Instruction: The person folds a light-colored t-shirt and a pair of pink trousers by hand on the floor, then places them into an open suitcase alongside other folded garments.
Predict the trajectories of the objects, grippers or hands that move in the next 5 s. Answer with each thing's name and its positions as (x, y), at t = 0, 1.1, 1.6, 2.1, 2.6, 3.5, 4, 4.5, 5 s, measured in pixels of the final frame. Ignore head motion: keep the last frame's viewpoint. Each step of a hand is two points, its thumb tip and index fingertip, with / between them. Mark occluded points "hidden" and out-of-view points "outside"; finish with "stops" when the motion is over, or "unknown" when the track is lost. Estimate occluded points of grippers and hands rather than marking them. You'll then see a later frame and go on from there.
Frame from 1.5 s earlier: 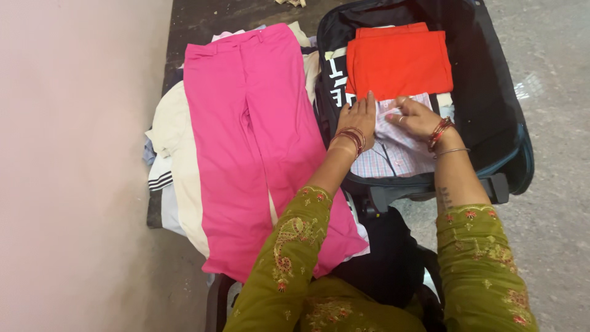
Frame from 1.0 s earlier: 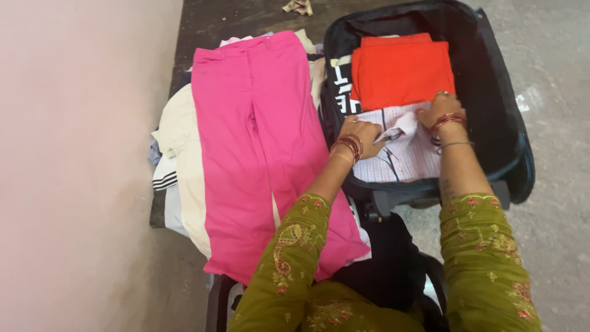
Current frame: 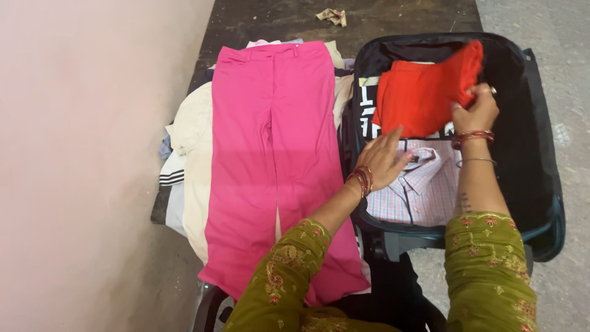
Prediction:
red-orange trousers: (426, 94) (268, 175) (262, 183) (268, 183) (292, 196) (288, 180) (284, 195) (283, 206) (284, 210)
left hand: (410, 155)/(398, 128) (310, 211)/(286, 177) (300, 213)/(286, 189) (285, 190)/(283, 182) (307, 247)/(318, 250) (288, 194)/(280, 176) (289, 213)/(277, 213) (297, 214)/(287, 207) (314, 219)/(289, 178)
right hand: (454, 103)/(469, 95) (304, 182)/(291, 177) (295, 179)/(290, 175) (297, 182)/(291, 177) (320, 173)/(336, 159) (318, 180)/(326, 165) (317, 183)/(326, 172) (318, 180)/(322, 173) (315, 180)/(320, 175)

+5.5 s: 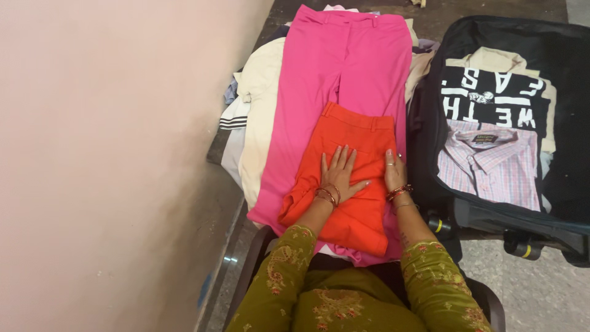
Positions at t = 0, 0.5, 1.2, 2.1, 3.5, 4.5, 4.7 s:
red-orange trousers: (343, 175) (343, 175) (347, 180) (351, 182) (348, 147) stops
left hand: (368, 182)/(353, 148) (365, 178)/(353, 150) (335, 142)/(337, 147) (344, 147)/(340, 138) (317, 125)/(308, 106) (323, 107)/(314, 118) (327, 108)/(321, 111)
right hand: (390, 150)/(387, 153) (383, 154)/(384, 154) (361, 156)/(367, 142) (371, 153)/(386, 132) (379, 129)/(390, 115) (373, 132)/(380, 115) (378, 135)/(383, 120)

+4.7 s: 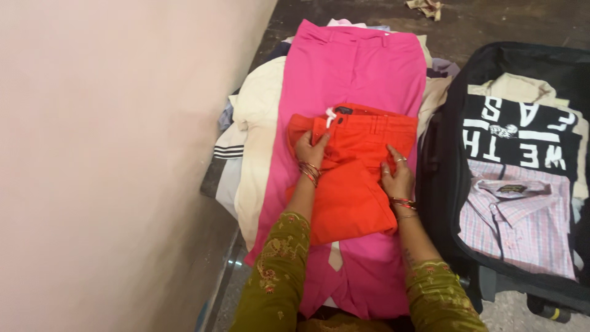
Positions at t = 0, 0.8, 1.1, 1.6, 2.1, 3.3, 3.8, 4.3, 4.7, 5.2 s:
red-orange trousers: (351, 172) (350, 170) (349, 172) (347, 177) (347, 181) (350, 188) (349, 186) (354, 156) (353, 119) (353, 123)
left hand: (328, 132)/(321, 135) (313, 139)/(303, 133) (304, 138)/(293, 131) (341, 150)/(322, 130) (348, 168)/(324, 142) (326, 177)/(300, 161) (327, 171)/(300, 164) (307, 133)/(301, 111) (330, 135)/(304, 118) (334, 164)/(327, 149)
right hand: (384, 163)/(391, 146) (339, 132)/(344, 97) (366, 147)/(365, 141) (359, 161)/(364, 152) (351, 176)/(363, 145) (376, 196)/(396, 177) (376, 182)/(399, 161) (414, 143)/(413, 112) (378, 143)/(398, 116) (381, 158)/(390, 142)

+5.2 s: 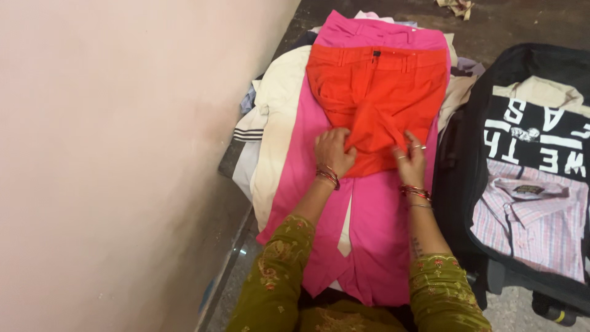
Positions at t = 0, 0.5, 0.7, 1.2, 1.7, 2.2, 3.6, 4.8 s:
red-orange trousers: (374, 109) (380, 133) (375, 132) (375, 138) (375, 139) (370, 140) (375, 148) (368, 144)
left hand: (352, 147)/(347, 131) (368, 198)/(365, 194) (369, 199)/(359, 187) (342, 180)/(339, 180) (349, 183)/(354, 184) (324, 171)/(341, 174) (355, 181)/(351, 178) (339, 125)/(315, 124)
right hand: (398, 147)/(408, 133) (369, 192)/(389, 159) (370, 196)/(392, 164) (393, 185)/(399, 185) (354, 197)/(352, 186) (371, 221)/(375, 216) (396, 207)/(393, 203) (399, 152)/(440, 130)

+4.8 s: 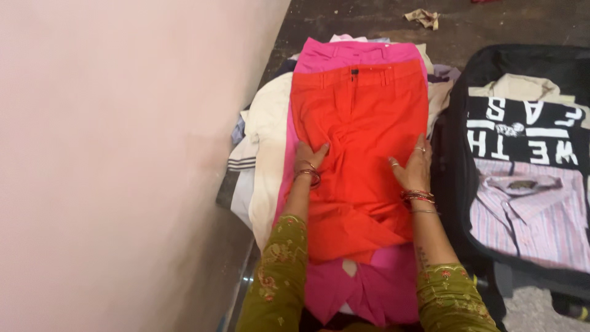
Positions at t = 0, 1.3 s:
left hand: (328, 143)/(305, 144) (310, 140)/(302, 138)
right hand: (390, 160)/(426, 134) (388, 124)/(395, 128)

